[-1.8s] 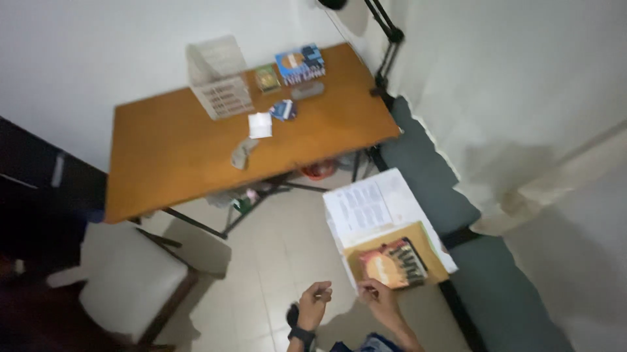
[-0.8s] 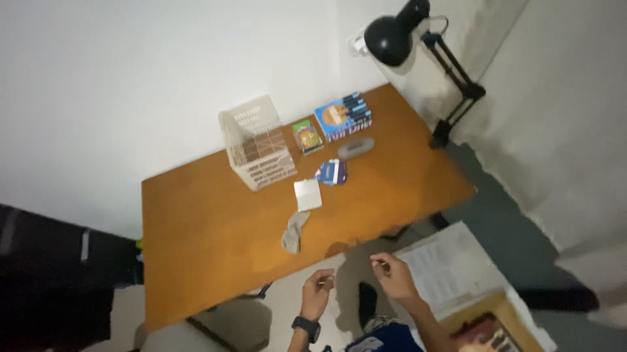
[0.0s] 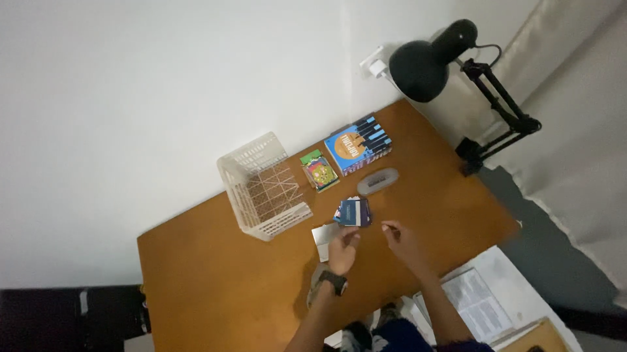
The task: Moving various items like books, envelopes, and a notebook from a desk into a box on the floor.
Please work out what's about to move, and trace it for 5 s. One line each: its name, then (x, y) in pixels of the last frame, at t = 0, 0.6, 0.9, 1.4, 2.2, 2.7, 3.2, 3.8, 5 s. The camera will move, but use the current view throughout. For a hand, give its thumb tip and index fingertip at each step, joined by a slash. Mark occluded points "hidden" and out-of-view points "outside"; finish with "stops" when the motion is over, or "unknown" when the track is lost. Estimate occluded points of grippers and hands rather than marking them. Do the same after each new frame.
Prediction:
blue Rapijali book: (357, 143) (357, 143) (357, 146) (358, 148) (378, 229) outside outside outside outside
left hand: (357, 236)/(356, 230) (353, 178)/(344, 174) (352, 170)/(343, 163) (342, 164)/(336, 166) (348, 256)/(338, 247) outside outside outside outside
right hand: (383, 228)/(383, 225) (387, 163)/(392, 158) (380, 146)/(393, 139) (381, 145)/(390, 145) (415, 244)/(415, 231) outside outside outside outside

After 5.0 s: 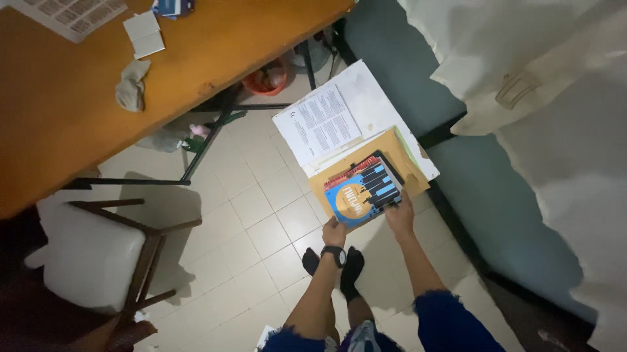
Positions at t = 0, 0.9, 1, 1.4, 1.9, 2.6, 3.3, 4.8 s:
purple Rapijali book: outside outside outside outside outside outside outside (173, 21)
left hand: (344, 222)/(334, 215) (244, 241)/(245, 231) (224, 233)/(227, 223) (137, 192)/(142, 183) (123, 82)/(130, 74) outside outside (122, 49)/(121, 44)
right hand: (385, 204)/(397, 188) (292, 232)/(285, 224) (276, 222)/(265, 212) (190, 176)/(179, 162) (171, 68)/(179, 64) outside outside (203, 29)/(222, 26)

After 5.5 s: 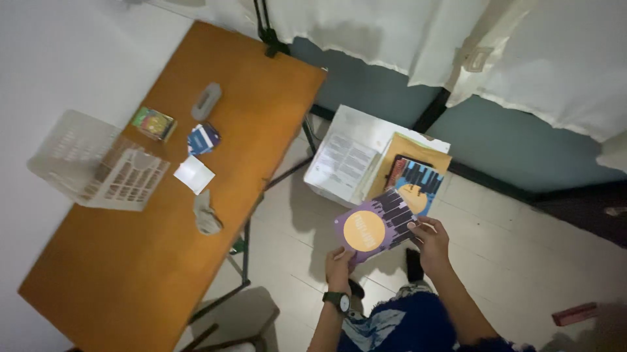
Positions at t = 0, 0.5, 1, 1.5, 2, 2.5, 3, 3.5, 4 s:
purple Rapijali book: (376, 225) (414, 192) (420, 187) stops
left hand: (351, 251)/(343, 246) (405, 219)/(393, 222) (413, 212)/(405, 216) (413, 226)/(401, 226) (361, 263)/(359, 257) (274, 290)/(272, 284) (228, 244)/(227, 238) (202, 207)/(201, 202) (195, 199)/(194, 195)
right hand: (412, 226)/(418, 219) (449, 182)/(452, 176) (447, 169)/(450, 165) (455, 184)/(464, 178) (397, 238)/(393, 237) (308, 256)/(300, 252) (256, 203)/(255, 202) (222, 173)/(221, 171) (217, 173)/(218, 170)

